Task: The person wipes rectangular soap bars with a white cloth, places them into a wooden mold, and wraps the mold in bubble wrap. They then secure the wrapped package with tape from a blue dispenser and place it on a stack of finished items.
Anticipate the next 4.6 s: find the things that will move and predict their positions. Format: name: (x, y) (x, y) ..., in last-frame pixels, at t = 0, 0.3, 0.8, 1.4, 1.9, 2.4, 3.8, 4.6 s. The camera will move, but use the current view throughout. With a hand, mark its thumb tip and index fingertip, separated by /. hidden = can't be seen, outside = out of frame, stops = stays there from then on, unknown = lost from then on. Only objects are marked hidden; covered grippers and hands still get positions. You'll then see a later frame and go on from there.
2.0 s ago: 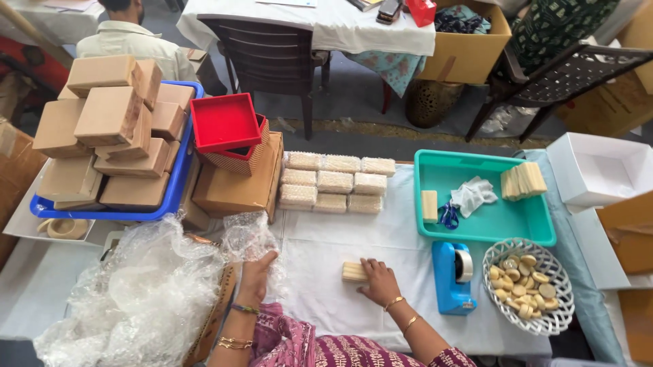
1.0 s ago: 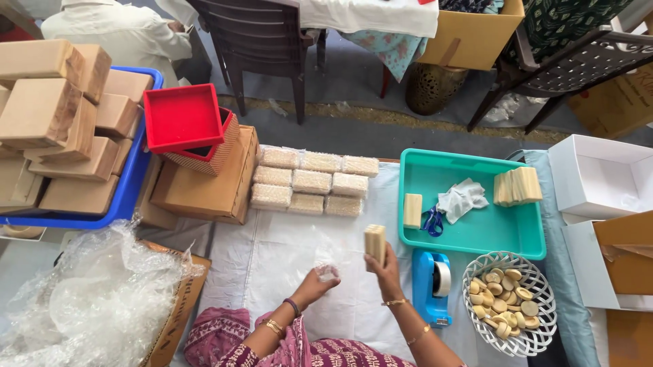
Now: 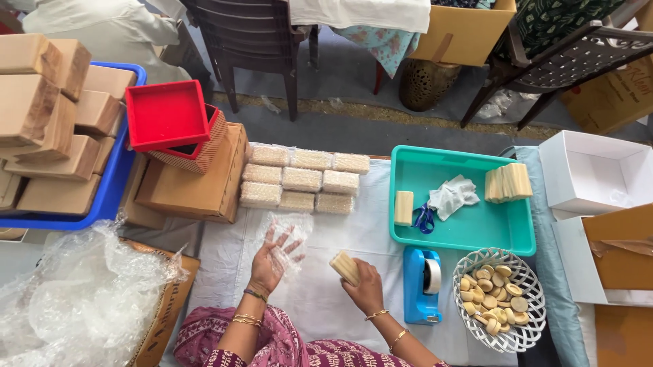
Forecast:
stack of cream rectangular bars: (346, 268) (346, 273) (349, 278) (349, 278) (349, 278) hidden (363, 256) (309, 265)
small clear bubble wrap sheet: (285, 242) (308, 235) (339, 231) (338, 263) (336, 262) (303, 259) (303, 253) (302, 252)
left hand: (275, 241)/(276, 219) (323, 261)/(329, 234) (346, 249)/(349, 242) (350, 250)/(351, 252) (327, 255)/(329, 256) (286, 274)/(264, 256) (334, 289)/(326, 247) (311, 291)/(283, 245)
right hand: (342, 281)/(352, 260) (346, 259)/(345, 245) (350, 261)/(352, 239) (353, 262)/(352, 237) (365, 250)/(363, 234) (323, 268)/(334, 241) (361, 277)/(372, 257) (318, 278)/(317, 255)

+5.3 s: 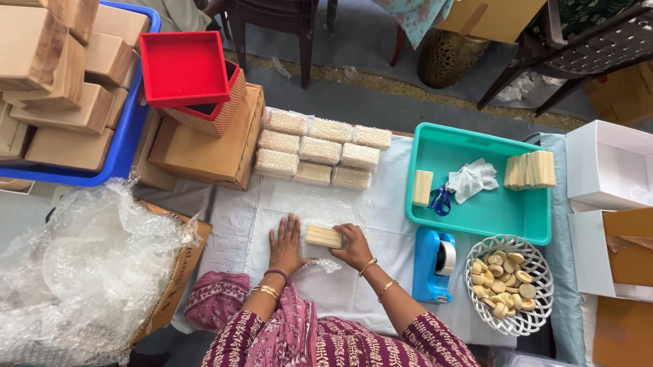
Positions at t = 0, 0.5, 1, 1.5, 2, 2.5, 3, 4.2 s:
small clear bubble wrap sheet: (316, 226) (324, 228) (329, 227) (335, 231) (332, 230) stops
left hand: (316, 262)/(295, 217) (323, 259)/(317, 223) (321, 271)/(330, 237) (321, 249)/(328, 237) (324, 251)/(326, 241) (316, 242)/(313, 235) (316, 239)/(313, 235) (329, 257)/(330, 233)
right hand: (332, 251)/(334, 228) (336, 265)/(341, 235) (351, 242)/(353, 238) (345, 244)/(348, 229) (335, 249)/(337, 245) (333, 261)/(334, 243) (341, 244)/(353, 223) (339, 232)/(347, 229)

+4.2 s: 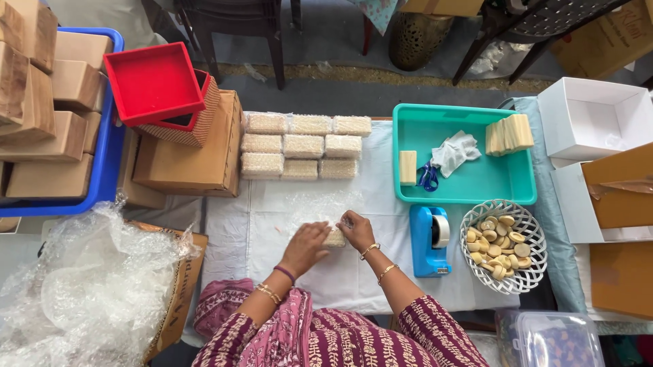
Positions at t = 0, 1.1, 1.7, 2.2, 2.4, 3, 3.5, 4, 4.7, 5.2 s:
stack of cream rectangular bars: (330, 236) (325, 239) (326, 238) (329, 239) (327, 238) (330, 226) (327, 217) stops
left hand: (329, 248)/(328, 225) (299, 216)/(290, 201) (322, 197)/(319, 181) (320, 250)/(319, 230) (321, 249)/(317, 229) (324, 237)/(322, 222) (323, 216)/(315, 210) (323, 216)/(314, 207) (321, 230)/(321, 212) (321, 229)/(320, 210)
right hand: (336, 223)/(343, 220) (335, 253)/(334, 231) (336, 253)/(330, 229) (337, 253)/(336, 231) (336, 251)/(336, 228) (332, 235)/(336, 221) (336, 216)/(333, 207) (334, 219)/(326, 185) (341, 210)/(340, 202) (444, 257)/(447, 254)

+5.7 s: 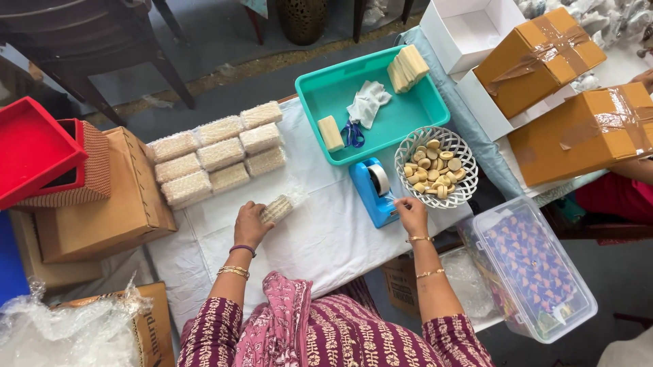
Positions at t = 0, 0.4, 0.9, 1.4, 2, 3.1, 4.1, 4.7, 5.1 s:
left hand: (274, 226)/(265, 208) (273, 224)/(264, 207) (275, 226)/(263, 199) (274, 227)/(273, 206) (272, 224)/(275, 208) (273, 225)/(271, 199) (274, 225)/(258, 214) (275, 230)/(260, 216) (271, 227)/(265, 221)
right hand: (393, 201)/(396, 202) (398, 212)/(399, 213) (401, 217)/(402, 219) (347, 219)/(347, 217) (286, 201)/(291, 200) (394, 197)/(398, 195) (405, 209)/(406, 210) (404, 217)/(416, 214) (406, 222)/(407, 220)

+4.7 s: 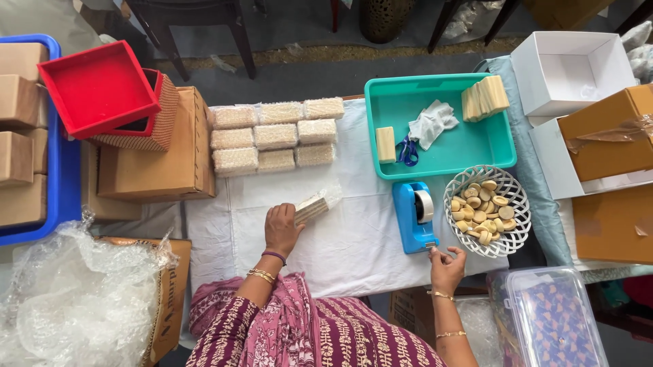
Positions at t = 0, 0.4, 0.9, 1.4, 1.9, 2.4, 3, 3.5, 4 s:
stack of cream rectangular bars: (309, 210) (312, 211) (312, 215) (313, 212) (312, 213) (314, 210) (296, 213) (316, 221) (327, 228)
small clear bubble wrap sheet: (313, 208) (315, 208) (315, 212) (317, 208) (316, 209) (316, 205) (294, 211) (315, 215) (324, 223)
left hand: (304, 226)/(294, 209) (302, 222)/(297, 215) (302, 229)/(301, 225) (302, 227)/(301, 227) (303, 226)/(300, 223) (302, 225)/(303, 219) (292, 219)/(277, 205) (310, 203)/(316, 202) (317, 207)/(323, 206)
right hand: (434, 247)/(448, 248) (433, 252)/(434, 250) (327, 231)/(328, 231) (307, 216)/(308, 214) (309, 218)/(311, 214) (308, 221)/(318, 217) (308, 222)/(309, 206) (318, 226)/(323, 208) (326, 221)/(321, 203)

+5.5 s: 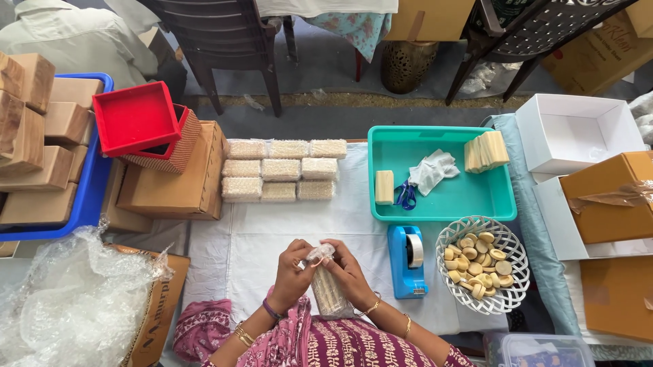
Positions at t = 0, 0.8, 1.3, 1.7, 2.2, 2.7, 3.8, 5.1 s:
stack of cream rectangular bars: (328, 288) (331, 306) (323, 315) (312, 316) (312, 261) (327, 256) (311, 243) (304, 241)
small clear bubble wrap sheet: (326, 283) (330, 303) (323, 313) (312, 314) (310, 259) (326, 254) (312, 243) (307, 242)
left hand: (318, 261)/(322, 254) (325, 291)/(322, 283) (312, 275)/(330, 282) (307, 292)/(326, 276) (308, 259)/(305, 222) (327, 255)/(320, 223) (306, 239)/(304, 229) (295, 234)/(299, 231)
right hand: (323, 261)/(317, 245) (332, 281)/(324, 275) (337, 285)/(320, 286) (314, 300)/(317, 263) (317, 247)/(308, 239) (330, 247)/(323, 234) (423, 283)/(426, 282) (422, 300)/(423, 300)

